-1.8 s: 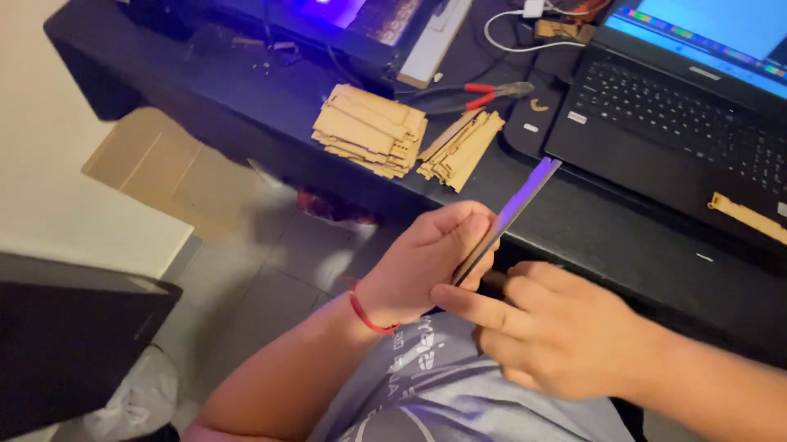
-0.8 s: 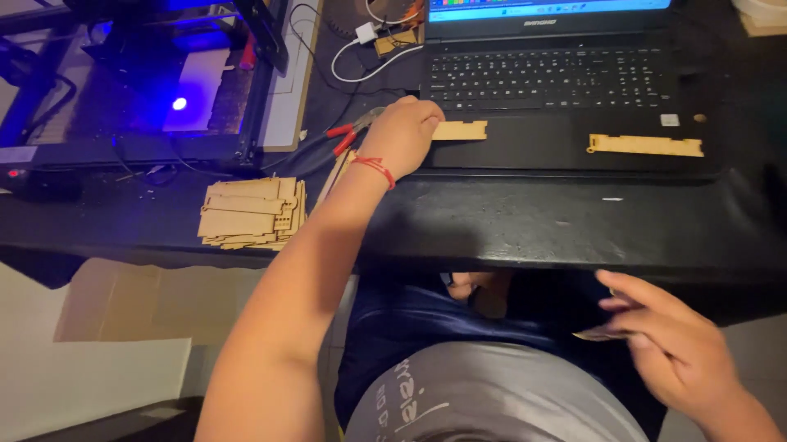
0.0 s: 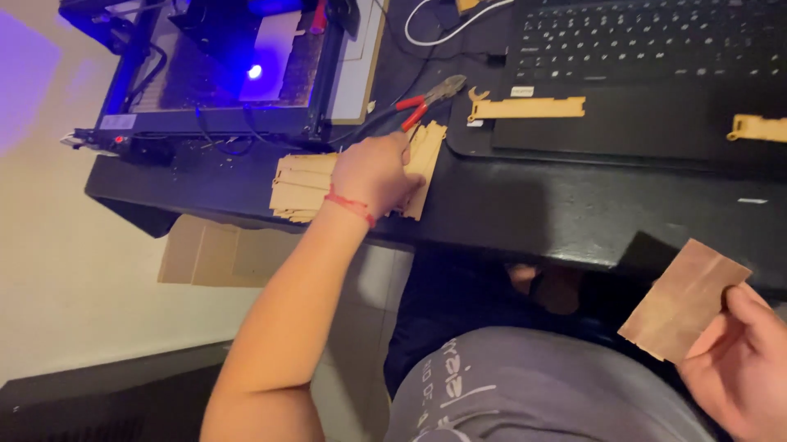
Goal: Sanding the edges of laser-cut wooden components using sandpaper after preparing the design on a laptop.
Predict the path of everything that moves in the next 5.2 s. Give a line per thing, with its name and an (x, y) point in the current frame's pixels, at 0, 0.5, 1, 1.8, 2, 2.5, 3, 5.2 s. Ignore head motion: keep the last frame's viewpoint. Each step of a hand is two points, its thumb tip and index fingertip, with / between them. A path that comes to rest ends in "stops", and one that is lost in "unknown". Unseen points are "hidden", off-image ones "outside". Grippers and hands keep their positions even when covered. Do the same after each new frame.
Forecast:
brown sandpaper piece: (684, 301) (670, 322) (549, 214) (550, 220) (547, 224) (541, 226) (546, 222) (624, 212)
notched wooden strip: hidden (430, 160) (518, 171) (520, 173) (517, 172) (510, 187) (511, 182) (597, 138)
left hand: (419, 181)/(399, 170) (407, 184)/(415, 161) (467, 181)/(454, 139) (454, 183)/(462, 174) (442, 190)/(439, 159) (455, 212)/(457, 191) (450, 214)/(450, 179) (212, 196)/(215, 186)
right hand: (727, 294)/(699, 285) (696, 312)/(669, 299) (564, 201)/(559, 206) (559, 202)/(557, 215) (554, 206)/(548, 213) (547, 207)/(539, 213) (555, 202)/(545, 202) (658, 176)/(631, 160)

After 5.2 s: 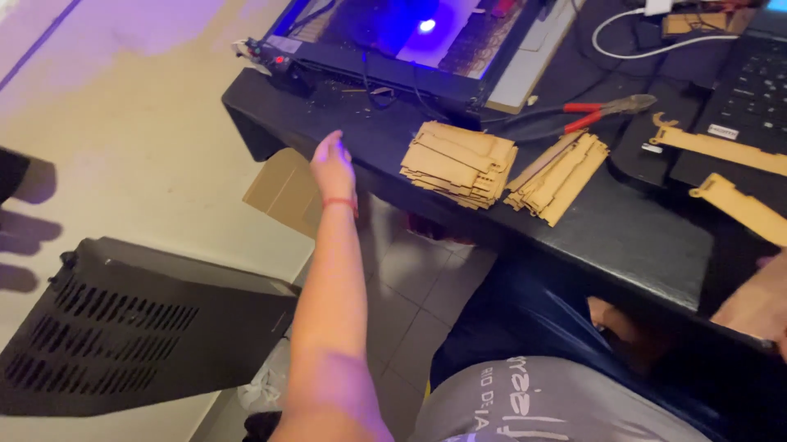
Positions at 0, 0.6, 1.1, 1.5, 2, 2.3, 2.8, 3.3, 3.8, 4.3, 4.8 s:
brown sandpaper piece: (755, 302) (744, 367) outside outside outside outside outside outside outside outside outside
notched wooden strip: (753, 214) (722, 301) outside outside (764, 144) (771, 111) outside (767, 151) (754, 154) (746, 159) (752, 157)
left hand: (336, 140)/(342, 132) (619, 280)/(621, 264) (680, 280)/(759, 299) outside (711, 127)/(711, 121) (660, 133)/(691, 109) (696, 126)/(720, 120) (693, 127)/(711, 135) (684, 124)/(703, 137) (653, 161)/(709, 132) (671, 156)/(707, 137)
right hand: outside/(786, 250) outside/(744, 349) outside outside outside outside outside outside outside outside outside

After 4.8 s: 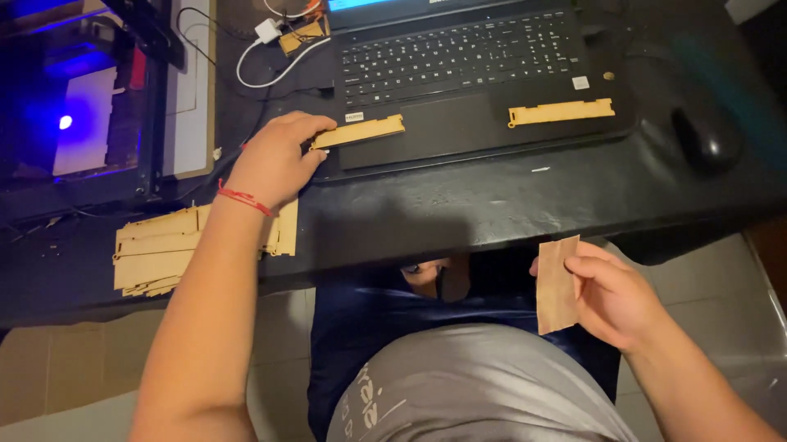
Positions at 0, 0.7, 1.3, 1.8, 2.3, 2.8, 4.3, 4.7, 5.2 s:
brown sandpaper piece: (557, 285) (563, 272) (563, 201) (564, 203) (561, 206) (553, 215) stops
notched wooden strip: (562, 112) (562, 112) (562, 112) (562, 112) (562, 112) (570, 108) (305, 115) (318, 114) (297, 92)
left hand: (320, 153)/(334, 126) (252, 194)/(256, 161) (313, 164)/(327, 143) (316, 145)/(334, 135) (304, 107)/(318, 95) (534, 123)/(534, 111) (300, 101)/(289, 62) (293, 98)/(267, 70) (259, 102)/(240, 81)
right hand: (568, 261)/(540, 260) (576, 251)/(578, 271) (580, 187)/(606, 203) (581, 189)/(568, 186) (578, 191)/(601, 208) (560, 199)/(546, 203) (571, 206)/(563, 212) (571, 203)/(564, 204) (573, 203)/(563, 202)

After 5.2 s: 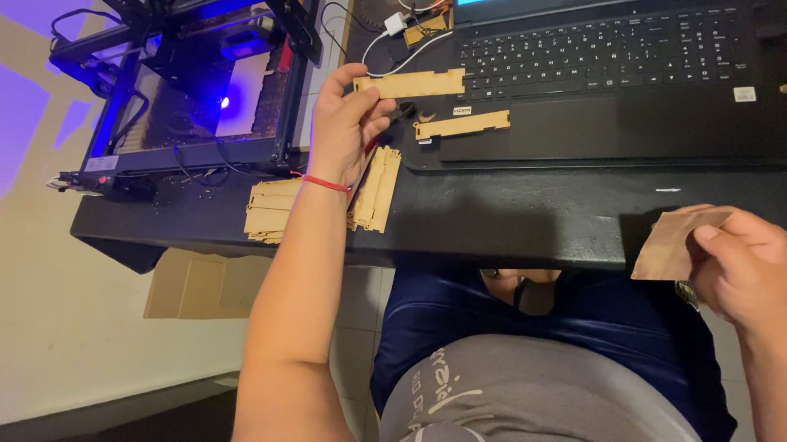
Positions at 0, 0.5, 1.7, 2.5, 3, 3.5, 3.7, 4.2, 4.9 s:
notched wooden strip: (411, 83) (420, 112) (698, 111) stops
notched wooden strip: hidden hidden hidden (370, 184) (377, 200) (423, 232) (426, 233) (422, 235) (429, 208)
left hand: (377, 91)/(364, 71) (404, 100)/(386, 68) (715, 36)/(728, 34) (377, 201)/(357, 191) (369, 216)/(374, 210) (398, 247)/(436, 231) (402, 244)/(436, 231) (397, 252)/(433, 232) (422, 205)/(438, 191)
right hand: (698, 234)/(685, 232) (696, 232)/(682, 227) (680, 235)/(653, 226) unknown

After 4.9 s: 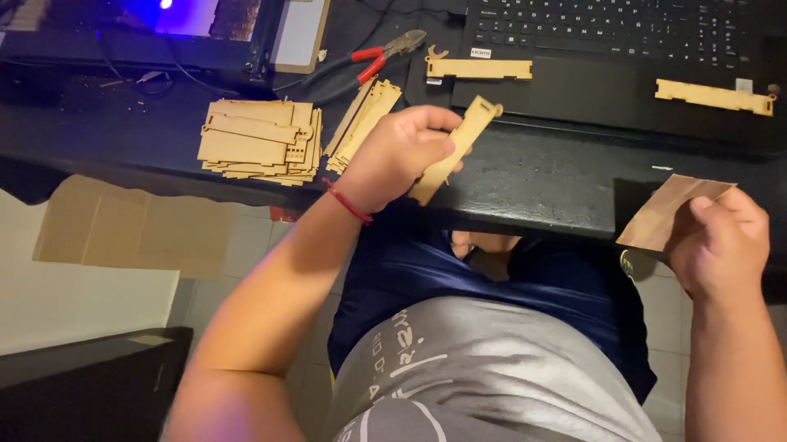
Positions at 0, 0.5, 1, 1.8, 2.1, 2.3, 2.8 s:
notched wooden strip: (454, 150) (506, 123) (558, 138) (588, 125) (607, 116) (741, 28) (765, 84)
left hand: (450, 145)/(465, 132) (497, 118)/(506, 104) (530, 143)/(537, 91) (587, 136)/(579, 121) (614, 106)/(622, 96) (745, 46)/(750, 15) (736, 99)/(758, 80)
right hand: (696, 205)/(688, 199) (695, 204)/(688, 194) (699, 204)/(689, 194) (683, 204)/(684, 215) (674, 197)/(673, 212) (686, 188)/(689, 212) (682, 200)/(660, 201)

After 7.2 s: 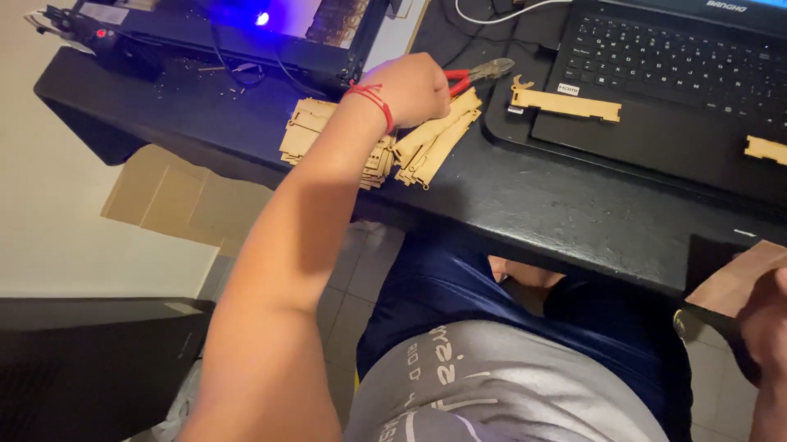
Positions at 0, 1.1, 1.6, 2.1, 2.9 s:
brown sandpaper piece: (740, 280) (730, 285) (714, 283) (703, 281) (727, 275)
notched wooden strip: hidden hidden (440, 141) (446, 132) outside
left hand: (435, 109)/(429, 118) (571, 73)/(573, 79) (434, 129)/(418, 130) (436, 146)/(426, 145) (782, 110)/(786, 126)
right hand: (775, 268)/(758, 269) (767, 285)/(768, 287) unknown

